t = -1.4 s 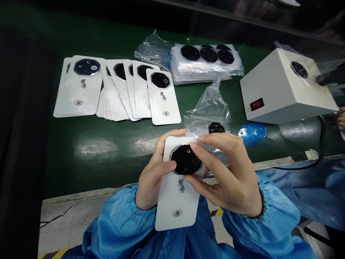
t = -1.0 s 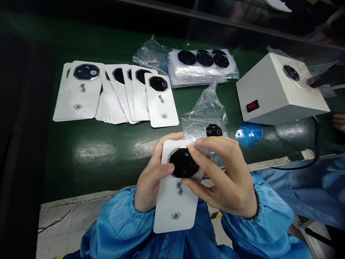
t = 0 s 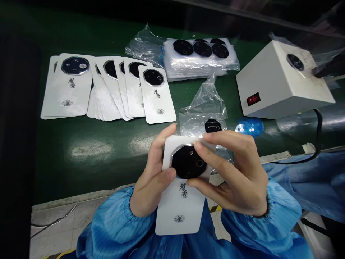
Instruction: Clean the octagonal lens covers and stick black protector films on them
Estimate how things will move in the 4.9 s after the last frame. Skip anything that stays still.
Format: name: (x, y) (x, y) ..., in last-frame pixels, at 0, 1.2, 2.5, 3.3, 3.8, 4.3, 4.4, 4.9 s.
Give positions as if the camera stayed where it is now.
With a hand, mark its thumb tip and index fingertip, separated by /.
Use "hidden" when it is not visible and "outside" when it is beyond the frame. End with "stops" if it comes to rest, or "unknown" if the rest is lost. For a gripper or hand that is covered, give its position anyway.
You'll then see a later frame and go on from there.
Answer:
white phone back cover with black octagonal lens: (182, 185) (183, 184) (183, 180) (183, 179) stops
left hand: (179, 165)/(173, 127) (179, 162)/(171, 123) (183, 174)/(167, 120) (184, 175)/(166, 121) (183, 177)/(163, 122) (183, 173)/(165, 125) stops
right hand: (190, 176)/(196, 148) (190, 177)/(192, 145) (194, 189)/(218, 141) (201, 206)/(194, 175) (196, 210)/(186, 177) (195, 210)/(189, 178) (196, 208)/(189, 177) (198, 214)/(192, 180)

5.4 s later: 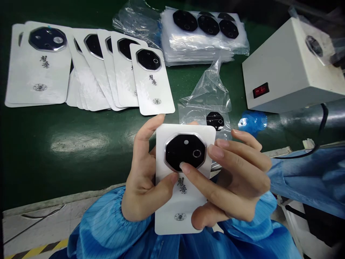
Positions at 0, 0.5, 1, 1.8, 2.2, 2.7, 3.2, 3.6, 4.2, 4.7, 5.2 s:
white phone back cover with black octagonal lens: (183, 180) (183, 181) (182, 178) (182, 178) (183, 178) (182, 177) (184, 179) (187, 179) (205, 198) (206, 212) (198, 220)
left hand: (181, 173)/(161, 116) (181, 174)/(161, 116) (180, 173)/(161, 116) (181, 171)/(162, 116) (180, 167)/(159, 115) (179, 169)/(159, 117) (178, 170)/(161, 118) (181, 173)/(163, 120) (192, 194)/(209, 184) (188, 187)/(191, 201) (183, 175)/(185, 190)
right hand: (202, 226)/(184, 173) (213, 239)/(197, 184) (209, 182)/(204, 150) (206, 184)/(197, 149) (217, 163)/(234, 128) (206, 159)/(208, 122) (205, 163)/(212, 123) (204, 163)/(216, 125) (216, 193)/(215, 187) (219, 178)/(222, 173) (215, 183)/(209, 191)

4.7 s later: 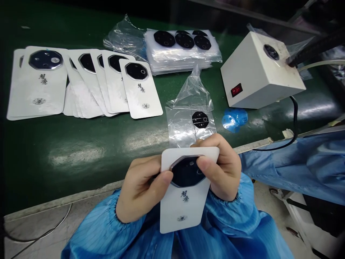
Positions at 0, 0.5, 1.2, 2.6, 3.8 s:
white phone back cover with black octagonal lens: (186, 190) (179, 197) (180, 198) (185, 206) (184, 208)
left hand: (171, 172)/(175, 184) (165, 162)/(170, 177) (166, 168)/(168, 183) (184, 183)/(181, 193) (184, 189)/(173, 208)
right hand: (196, 162)/(199, 159) (192, 166)/(188, 173) (189, 169)/(185, 176) (188, 184)/(188, 191) (187, 193)/(191, 202)

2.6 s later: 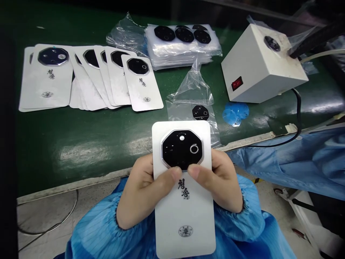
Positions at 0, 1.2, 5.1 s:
white phone back cover with black octagonal lens: (183, 187) (183, 190) (173, 173)
left hand: (183, 167)/(180, 177) (183, 173)/(173, 192) (169, 169)/(170, 163)
right hand: (186, 167)/(187, 174) (186, 176)/(189, 185) (178, 189)/(165, 172)

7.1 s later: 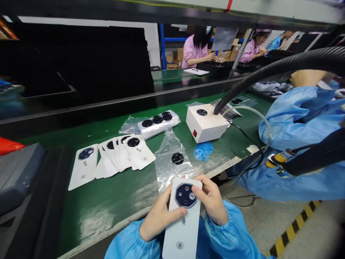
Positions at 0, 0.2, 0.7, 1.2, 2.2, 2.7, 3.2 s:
white phone back cover with octagonal lens: (182, 219) (185, 217) (179, 223) (174, 229) (171, 231) (172, 225) (170, 229)
blue octagonal peel-off film: (185, 195) (186, 191) (184, 199) (178, 201) (175, 204) (176, 204) (198, 168)
left hand: (187, 206)/(180, 175) (186, 201)/(171, 175) (181, 206)/(176, 177) (167, 200)/(174, 181) (167, 200)/(174, 182) (162, 191)/(162, 174) (154, 189)/(163, 171)
right hand: (192, 184)/(192, 187) (192, 182)/(191, 171) (189, 188)/(189, 191) (186, 193)/(185, 197) (186, 198)/(183, 202) (183, 214)/(180, 218) (214, 160)/(216, 163)

